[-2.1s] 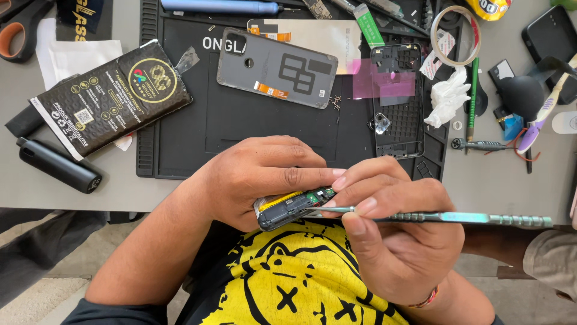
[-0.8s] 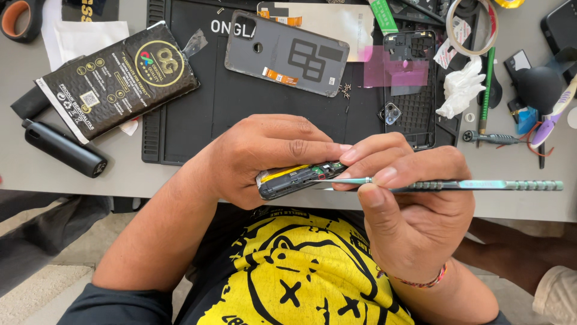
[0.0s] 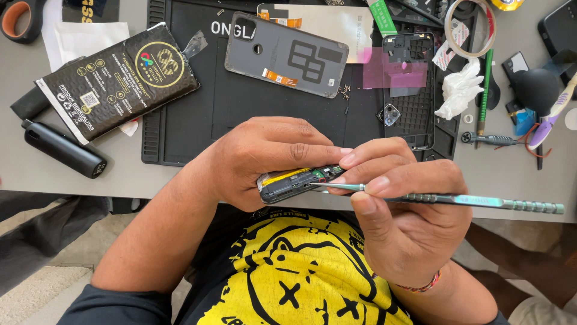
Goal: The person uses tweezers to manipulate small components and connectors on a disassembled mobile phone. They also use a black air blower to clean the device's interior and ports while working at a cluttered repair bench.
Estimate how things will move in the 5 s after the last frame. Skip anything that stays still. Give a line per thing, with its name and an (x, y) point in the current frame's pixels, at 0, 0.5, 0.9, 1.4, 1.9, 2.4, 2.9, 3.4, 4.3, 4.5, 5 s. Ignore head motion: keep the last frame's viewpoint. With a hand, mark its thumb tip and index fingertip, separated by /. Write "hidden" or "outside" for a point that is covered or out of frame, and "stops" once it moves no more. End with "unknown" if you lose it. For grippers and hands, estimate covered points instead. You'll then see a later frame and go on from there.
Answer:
disassembled black phone: (298, 181) (297, 182) (299, 183) (296, 183) (298, 185) (299, 185) (307, 211) (312, 201) (324, 178) (320, 177) (319, 159)
teal metal tweezers: (442, 199) (438, 196) (439, 191) (436, 196) (441, 195) (441, 181) (406, 191) (432, 207) (425, 198) (477, 203) (501, 213)
left hand: (301, 180)/(346, 159) (299, 179)/(346, 160) (298, 180)/(347, 161) (300, 179)/(346, 162) (300, 180)/(345, 163) (300, 181)/(348, 161) (307, 202)/(353, 180) (310, 200)/(353, 153) (314, 182)/(330, 148) (302, 175)/(329, 165) (312, 172)/(324, 154)
right hand: (365, 195)/(382, 192) (364, 196)/(380, 191) (368, 192)/(387, 190) (363, 197)/(377, 193) (365, 196)/(382, 193) (391, 195)/(406, 182) (373, 188)/(380, 187) (383, 191)/(384, 193) (332, 190)/(396, 202) (428, 203)/(425, 198) (409, 206)/(438, 198)

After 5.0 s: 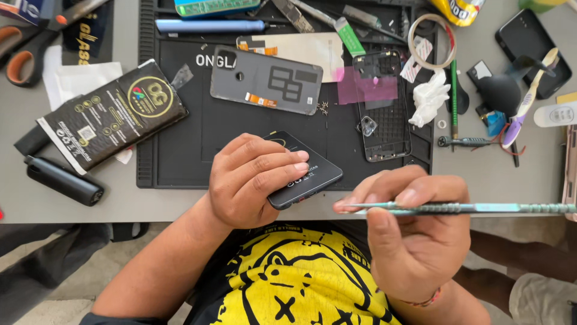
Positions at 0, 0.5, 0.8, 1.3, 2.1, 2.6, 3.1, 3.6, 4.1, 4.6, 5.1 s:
teal metal tweezers: (460, 209) (435, 242) (434, 245) (432, 249) (429, 247) (421, 262) (418, 215) (424, 225) (411, 254) (401, 232) (391, 216)
left hand: (291, 184)/(303, 167) (287, 185)/(304, 168) (281, 185)/(303, 169) (274, 189)/(307, 172) (275, 186)/(309, 175) (275, 191)/(311, 178) (272, 193)/(305, 177) (279, 193)/(302, 175) (281, 194)/(302, 177) stops
right hand: (380, 209)/(405, 200) (349, 214)/(371, 212) (346, 214)/(365, 212) (339, 218)/(358, 219) (340, 220)/(359, 221) (342, 230)/(360, 230) (342, 211)/(354, 209) (346, 218)/(363, 214) (329, 226)/(347, 227) (331, 217)/(347, 215) (339, 217)/(356, 211)

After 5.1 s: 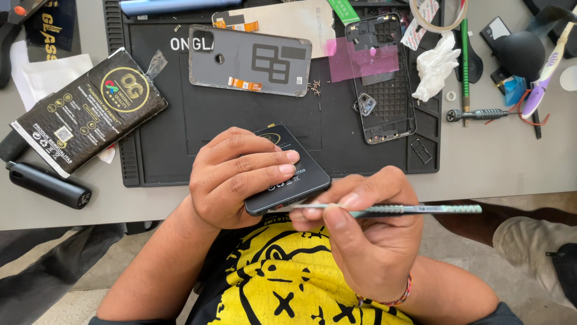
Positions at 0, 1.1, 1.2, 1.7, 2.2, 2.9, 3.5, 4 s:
disassembled black phone: (283, 171) (280, 168) (281, 170) (283, 169) (268, 177) (251, 167) (261, 161) (253, 163)
teal metal tweezers: (388, 210) (371, 218) (367, 223) (423, 219) (500, 156) hidden hidden hidden
purple and white toothbrush: (547, 68) (547, 68) (547, 68) (547, 68) (547, 68) (531, 47) (522, 129) (499, 70)
left hand: (269, 190)/(291, 169) (271, 184)/(286, 166) (272, 184)/(286, 165) (269, 190)/(287, 167) (258, 198)/(273, 170) (249, 200)/(261, 168) (258, 185)/(270, 155) (242, 171)/(254, 157)
right hand: (331, 214)/(349, 206) (369, 197)/(357, 192) (370, 203)/(357, 197) (390, 201)/(390, 196) (470, 163)/(487, 139) (522, 93)/(544, 81) (472, 176)/(462, 165) (496, 110)/(512, 86)

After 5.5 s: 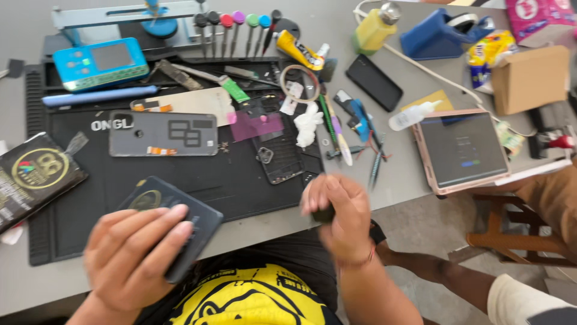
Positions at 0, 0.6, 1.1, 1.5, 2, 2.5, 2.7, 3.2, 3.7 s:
disassembled black phone: (176, 224) (160, 213) (156, 212) (154, 209) (158, 208) (195, 188) (234, 192) (242, 205) (250, 210)
black rubber air blower: (323, 212) (362, 67) (498, 50) (471, 34) (445, 71) (396, 142) (360, 193) (311, 230) (325, 238)
blue plastic film scrap: (359, 122) (361, 125) (445, 29) (431, 30) (382, 50) (382, 50) (382, 50) (382, 50) hidden
left hand: (183, 247)/(189, 225) (149, 223)/(167, 210) (156, 223)/(161, 206) (161, 257)/(158, 211) (159, 229)/(163, 208) (167, 207)/(203, 182) (202, 204)/(232, 181) (210, 219)/(241, 194) (214, 224)/(246, 199)
right hand: (324, 179)/(320, 201) (344, 100)/(352, 87) (482, 15)/(492, 12) (455, 15)/(454, 17) (398, 23)/(405, 19) unknown

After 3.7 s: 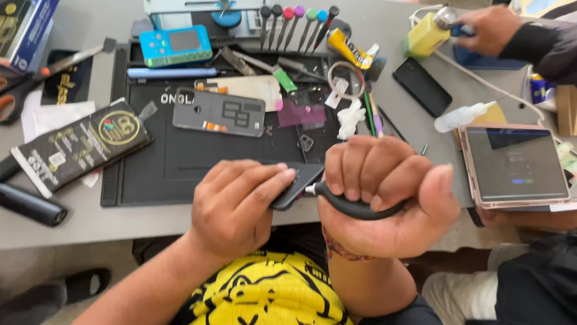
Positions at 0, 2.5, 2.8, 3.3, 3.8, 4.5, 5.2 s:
disassembled black phone: (293, 183) hidden (207, 186) (240, 180) (207, 183) (235, 183) (251, 194)
teal metal tweezers: (424, 150) (424, 150) (424, 150) (424, 150) (424, 150) (440, 189) (300, 231)
black rubber air blower: (365, 204) (408, 120) (410, 127) (419, 128) stops
right hand: (443, 168)/(379, 210) (398, 124)/(408, 109) (402, 133)/(417, 117) (388, 173)/(390, 168) (426, 186)/(427, 192) (440, 196)/(445, 187) (310, 244)/(343, 241)

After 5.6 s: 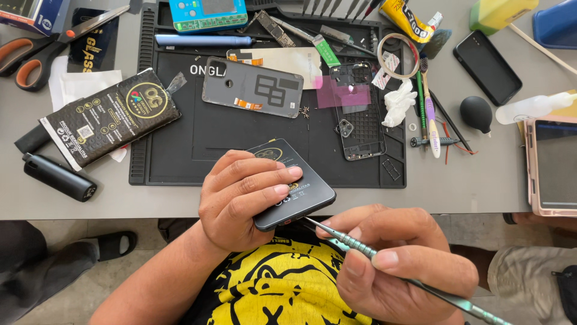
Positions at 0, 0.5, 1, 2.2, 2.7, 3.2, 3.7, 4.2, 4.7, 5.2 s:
teal metal tweezers: (406, 274) (415, 238) (409, 228) (415, 225) (422, 266) (416, 268) (418, 270) (422, 240) (415, 226) (404, 213)
left hand: (277, 220)/(284, 191) (279, 204)/(283, 190) (279, 199)/(281, 190) (274, 205)/(281, 191) (278, 206)/(280, 189) stops
right hand: (354, 254)/(398, 263) (360, 236)/(396, 232) (383, 233)/(405, 226) (377, 232)/(398, 227) (360, 255)/(402, 260) (357, 256)/(396, 262) (349, 255)/(384, 255) (357, 235)/(388, 232) (359, 229)/(386, 225) (359, 220)/(379, 215)

